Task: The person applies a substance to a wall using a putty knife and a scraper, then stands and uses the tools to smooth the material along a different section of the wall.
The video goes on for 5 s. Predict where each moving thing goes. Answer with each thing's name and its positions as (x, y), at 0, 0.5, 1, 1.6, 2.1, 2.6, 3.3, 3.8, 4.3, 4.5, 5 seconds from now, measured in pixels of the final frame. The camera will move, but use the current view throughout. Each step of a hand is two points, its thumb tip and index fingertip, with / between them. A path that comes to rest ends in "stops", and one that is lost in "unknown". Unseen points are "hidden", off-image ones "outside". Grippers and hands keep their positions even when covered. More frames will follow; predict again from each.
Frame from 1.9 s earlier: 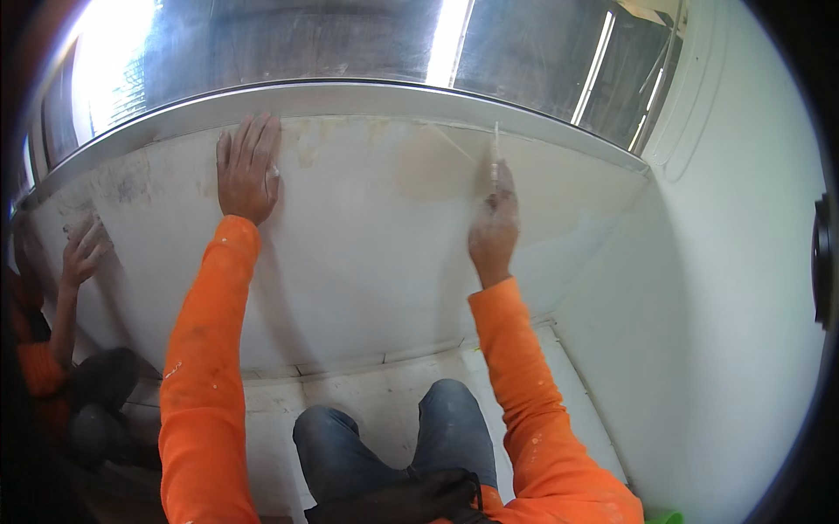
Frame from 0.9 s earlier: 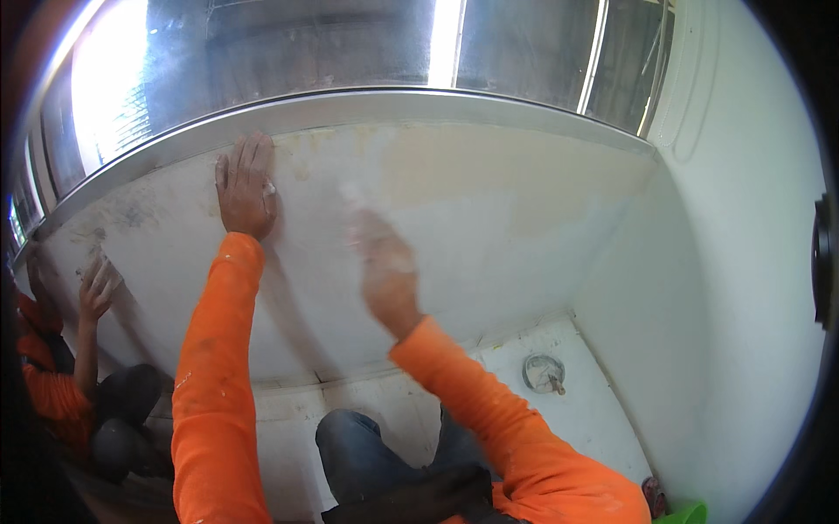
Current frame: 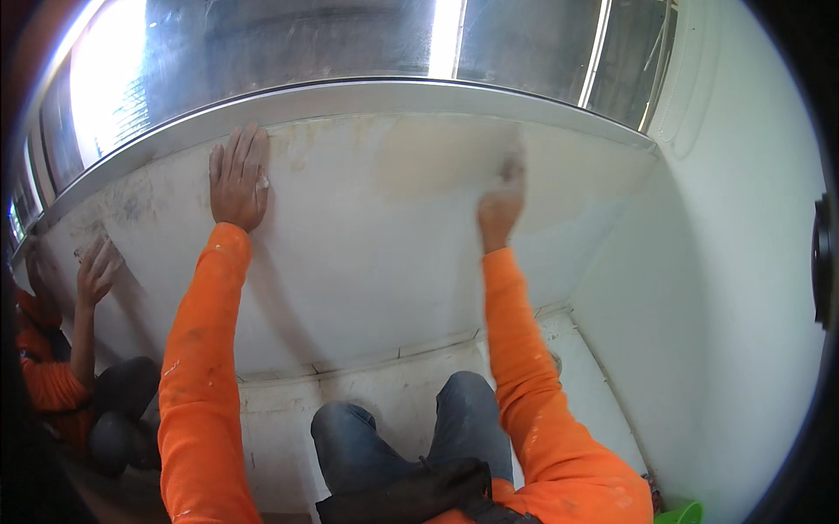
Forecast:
flat rectangular putty scraper: (514, 155) (532, 165) (302, 207) (406, 242) (321, 184) (385, 187) (301, 228) (480, 103) (318, 96) (455, 128) (462, 143)
left hand: (253, 171)/(261, 133) (247, 175)/(257, 138) (233, 177)/(234, 142) (234, 167)/(236, 131) unknown
right hand: (497, 185)/(517, 151) (530, 185)/(539, 152) (313, 241)/(294, 212) (408, 264)/(396, 236) (331, 216)/(314, 178) (374, 206)/(366, 175) (309, 253)/(292, 232) (498, 78)/(495, 81) (336, 66)/(348, 72) (478, 138)/(469, 135) (463, 161)/(472, 134)

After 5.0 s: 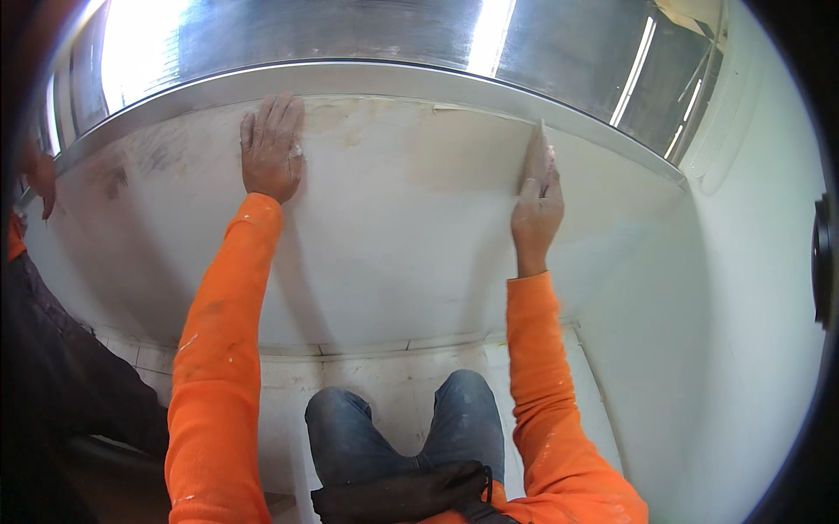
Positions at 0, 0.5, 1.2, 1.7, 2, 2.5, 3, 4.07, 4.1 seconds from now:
flat rectangular putty scraper: (539, 157) (498, 167) (559, 116) (524, 99) (464, 161) (429, 256) (457, 153) (397, 199) (432, 205)
right hand: (538, 176)/(549, 149) (503, 171)/(498, 150) (558, 90)/(557, 84) (540, 107)/(526, 88) (467, 202)/(461, 162) (425, 279)/(413, 252) (436, 163)/(454, 129) (408, 230)/(400, 192) (434, 235)/(432, 198)

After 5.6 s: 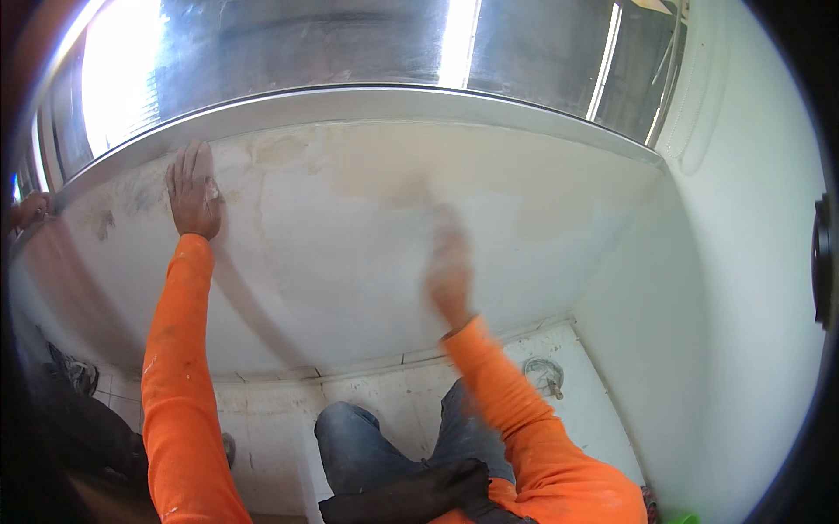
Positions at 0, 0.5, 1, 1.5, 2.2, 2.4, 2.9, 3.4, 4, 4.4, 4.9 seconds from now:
flat rectangular putty scraper: (439, 216) (343, 196) (476, 161) (540, 198) (411, 197) (487, 156) (542, 200) (301, 228) (566, 130) (400, 108) (560, 169)
right hand: (437, 248)/(441, 213) (339, 228)/(324, 198) (470, 192)/(451, 163) (522, 219)/(544, 192) (395, 236)/(384, 196) (482, 186)/(463, 162) (530, 228)/(543, 198) (294, 264)/(271, 230) (570, 122)/(554, 103) (430, 119)/(417, 114) (570, 188)/(575, 161)

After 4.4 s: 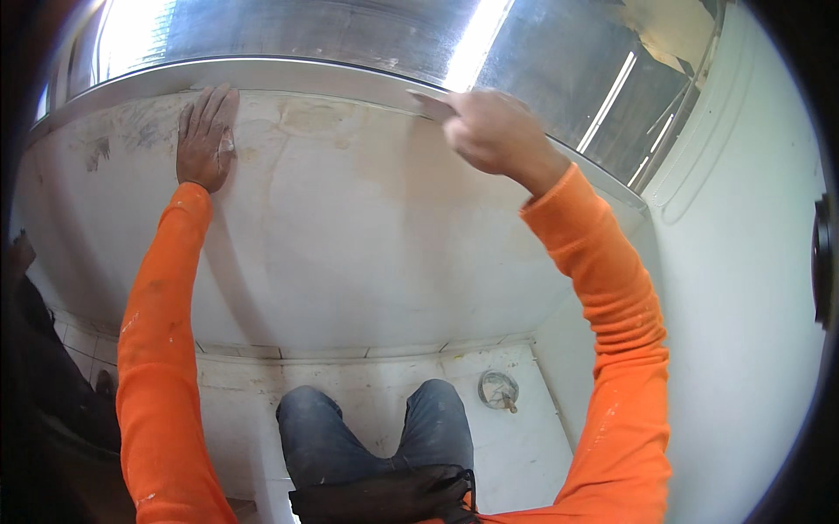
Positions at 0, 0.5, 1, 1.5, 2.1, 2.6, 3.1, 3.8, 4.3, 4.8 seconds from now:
flat rectangular putty scraper: (439, 107) (558, 195) (438, 159) (543, 219) (306, 238) (515, 268) (456, 213) (452, 278) (500, 177) (429, 255)
right hand: (467, 125)/(451, 117) (564, 213)/(573, 191) (422, 172)/(431, 137) (533, 232)/(549, 208) (298, 266)/(291, 235) (517, 277)/(517, 269) (455, 241)/(460, 211) (449, 295)/(456, 270) (478, 192)/(505, 160) (418, 271)/(426, 239)

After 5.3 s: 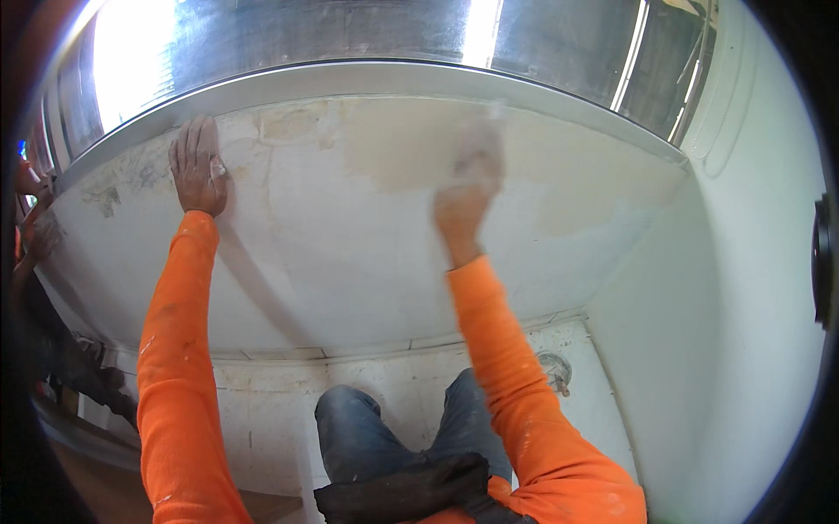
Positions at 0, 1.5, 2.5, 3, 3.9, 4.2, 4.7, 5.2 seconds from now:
flat rectangular putty scraper: (482, 144) (457, 243) (573, 190) (271, 237) (518, 251) (454, 217) (529, 240) (488, 227)
right hand: (463, 152)/(478, 120) (453, 268)/(449, 236) (556, 208)/(584, 181) (277, 254)/(268, 203) (508, 275)/(521, 247) (438, 244)/(444, 211) (519, 238)/(543, 226) (479, 246)/(489, 219)

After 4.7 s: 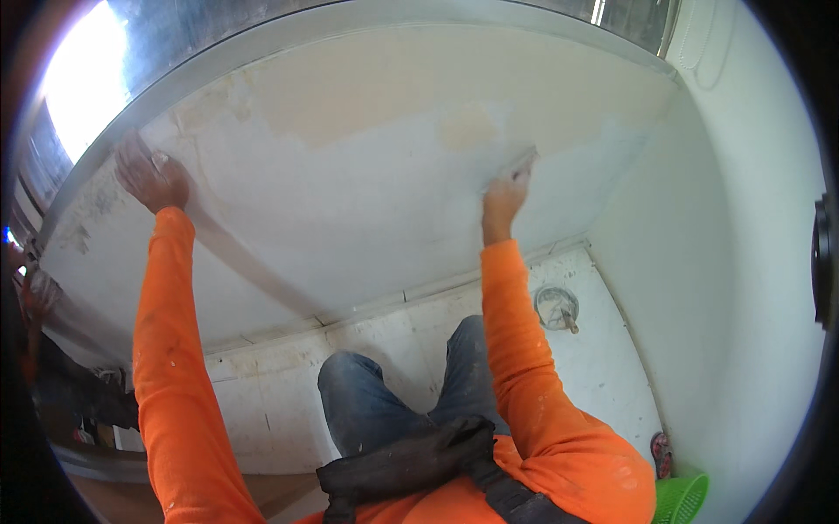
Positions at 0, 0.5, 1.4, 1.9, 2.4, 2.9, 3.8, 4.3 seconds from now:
flat rectangular putty scraper: (516, 168) (468, 156) (392, 121) (440, 237) (550, 136) (356, 247) (562, 165) (302, 170)
right hand: (504, 166)/(529, 151) (462, 178)/(468, 147) (363, 137)/(401, 92) (460, 248)/(451, 242) (548, 157)/(559, 135) (371, 270)/(349, 244) (561, 166)/(579, 155) (293, 213)/(271, 181)

